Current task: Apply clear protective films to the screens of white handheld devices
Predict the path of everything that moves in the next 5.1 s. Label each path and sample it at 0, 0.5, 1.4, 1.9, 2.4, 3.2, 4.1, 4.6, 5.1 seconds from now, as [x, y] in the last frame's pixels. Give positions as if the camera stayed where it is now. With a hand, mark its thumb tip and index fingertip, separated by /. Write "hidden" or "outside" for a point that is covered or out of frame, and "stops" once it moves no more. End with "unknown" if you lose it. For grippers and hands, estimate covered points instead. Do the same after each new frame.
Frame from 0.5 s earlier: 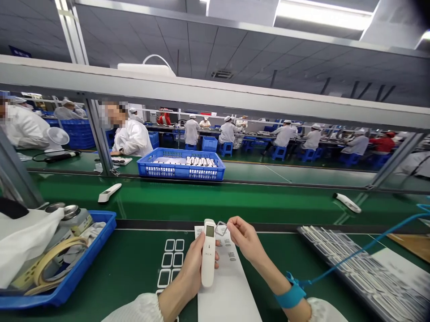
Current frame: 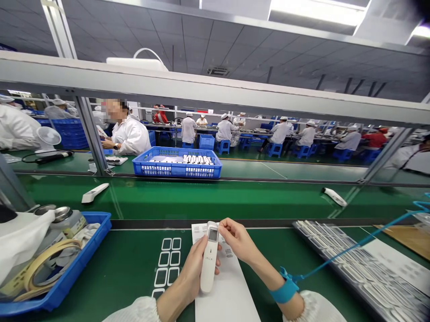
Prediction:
white-bordered clear screen cover: [214, 233] [211, 235] [210, 241] [211, 241] [211, 242] [211, 242] [208, 237] stops
small printed protective film: [228, 252] [228, 252] [228, 252] [228, 252] [228, 252] [231, 244] [209, 237] stops
left hand: [208, 231]/[218, 240] [208, 231]/[218, 245] [223, 251]/[217, 249] [224, 253]/[217, 247] [222, 250]/[217, 247] [219, 261]/[216, 247] [220, 249]/[215, 242] [220, 248]/[216, 243] [214, 242]/[213, 244]
right hand: [217, 225]/[221, 233] [217, 229]/[222, 237] [233, 245]/[230, 247] [232, 245]/[231, 248] [233, 246]/[232, 250] [233, 240]/[235, 246] [212, 232]/[213, 237] stops

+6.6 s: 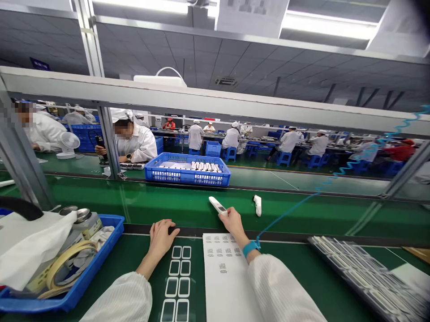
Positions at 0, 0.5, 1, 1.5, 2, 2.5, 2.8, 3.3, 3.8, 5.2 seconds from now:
white handheld thermometer: [218, 207] [171, 205] stops
white handheld thermometer: [257, 205] [257, 205] [257, 205] [257, 205] [228, 202] [191, 230] [200, 249] [213, 256] [219, 262] [216, 264]
white-bordered clear screen cover: [187, 252] [186, 243] [189, 232] [199, 218] [236, 194] [194, 231] [214, 238] [222, 232] [218, 238] [216, 241]
left hand: [179, 228]/[176, 228] [174, 218]/[174, 223] [177, 219]/[177, 224] [176, 220]/[176, 224] [181, 219]/[184, 219] [199, 223]/[203, 226] [197, 225]/[209, 234] [209, 233]/[220, 246] [214, 236]/[223, 249] [225, 246]/[223, 254]
right hand: [222, 215]/[224, 212] [196, 233]/[194, 236] [194, 236]/[191, 241] [203, 225]/[200, 218] [229, 209]/[237, 196] [209, 257]/[197, 235] [221, 235]/[220, 245] [228, 224]/[228, 232] [222, 228]/[224, 237] [220, 233]/[217, 230]

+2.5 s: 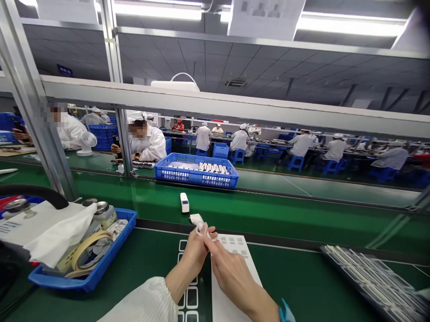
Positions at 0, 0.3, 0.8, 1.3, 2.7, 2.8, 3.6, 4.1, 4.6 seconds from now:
white handheld thermometer: [201, 227] [209, 246] [223, 253] [228, 260] [224, 261] [223, 261] [215, 258] [215, 258] [220, 260]
white-bordered clear screen cover: [202, 229] [222, 238] [230, 232] [226, 238] [224, 241] [222, 240] [215, 239] [215, 240] [219, 238]
small printed protective film: [230, 268] [230, 268] [230, 268] [230, 268] [230, 268] [230, 268] [230, 268] [230, 268] [224, 240]
left hand: [207, 222]/[210, 226] [205, 224]/[216, 233] [217, 232]/[228, 246] [222, 236]/[231, 250] [233, 246]/[230, 254] [232, 245]/[228, 252] [226, 255]/[219, 247] [225, 260]/[219, 249] [231, 262]/[224, 245]
right hand: [217, 256]/[206, 234] [229, 235]/[228, 245] [236, 225]/[236, 233] [230, 228]/[231, 237] [228, 233]/[225, 230] [228, 234]/[225, 230] [235, 261]/[234, 266] [233, 262]/[231, 266] [225, 244]/[227, 246]

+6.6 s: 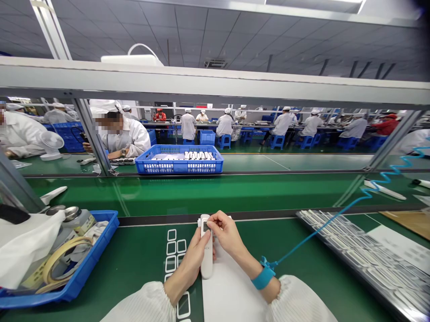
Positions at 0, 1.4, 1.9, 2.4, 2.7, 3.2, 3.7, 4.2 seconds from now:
white handheld thermometer: [206, 246] [195, 196] stops
stack of white sticker sheets: [228, 276] [228, 276] [228, 276] [228, 276] [227, 265] [230, 275] [229, 276] [229, 283]
right hand: [209, 222]/[209, 225] [229, 196]/[231, 191] [237, 212]/[238, 207] [235, 214]/[235, 210] [233, 216]/[232, 217] [233, 217]/[230, 221] [232, 217]/[231, 222] outside/[221, 305]

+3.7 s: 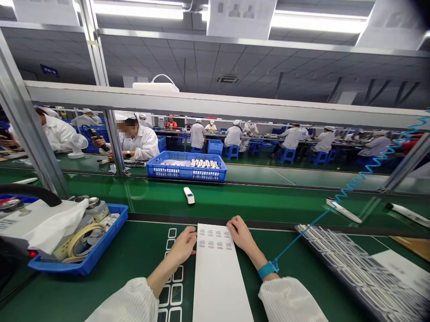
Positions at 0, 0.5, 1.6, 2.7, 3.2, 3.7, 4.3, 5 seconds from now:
white-bordered clear screen cover: [172, 233] [172, 233] [172, 233] [172, 233] [168, 232] [163, 232] [167, 237] [169, 240]
clear backing sheet of screen covers: [173, 288] [173, 288] [173, 288] [173, 288] [166, 264] [158, 240] [167, 265] [161, 273]
stack of white sticker sheets: [218, 270] [216, 273] [225, 278] hidden hidden hidden [219, 260] [219, 260]
left hand: [195, 235]/[197, 229] [200, 244]/[200, 237] [202, 253]/[202, 245] [162, 224]/[165, 218] [170, 215]/[170, 210] [159, 208]/[161, 215] [165, 225]/[167, 231] [168, 227]/[168, 236]
right hand: [229, 222]/[228, 228] outside/[208, 292] [243, 272]/[238, 256] unknown

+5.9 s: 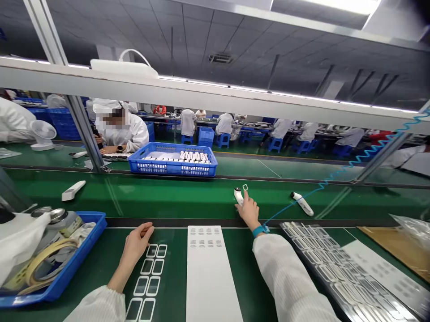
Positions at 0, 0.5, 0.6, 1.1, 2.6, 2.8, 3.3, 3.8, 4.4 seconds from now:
white handheld thermometer: [239, 198] [206, 223] [190, 245] [167, 269] [174, 280] [174, 278] [172, 274] stops
white-bordered clear screen cover: [245, 187] [217, 211] [205, 222] [201, 230] [190, 247] [190, 248] [185, 246] stops
left hand: [156, 227]/[154, 226] [181, 231]/[181, 226] [192, 237]/[193, 229] [178, 240]/[189, 254] [189, 249]/[193, 265] [197, 253]/[193, 264] [195, 254]/[190, 256] [196, 254]/[190, 256] [196, 258]/[190, 256]
right hand: [237, 204]/[244, 192] [216, 225]/[220, 213] [206, 242]/[209, 224] [206, 226]/[208, 233] [196, 237]/[196, 234] [195, 239]/[197, 234] [209, 238]/[204, 238] [208, 236]/[205, 240] [203, 239]/[200, 240]

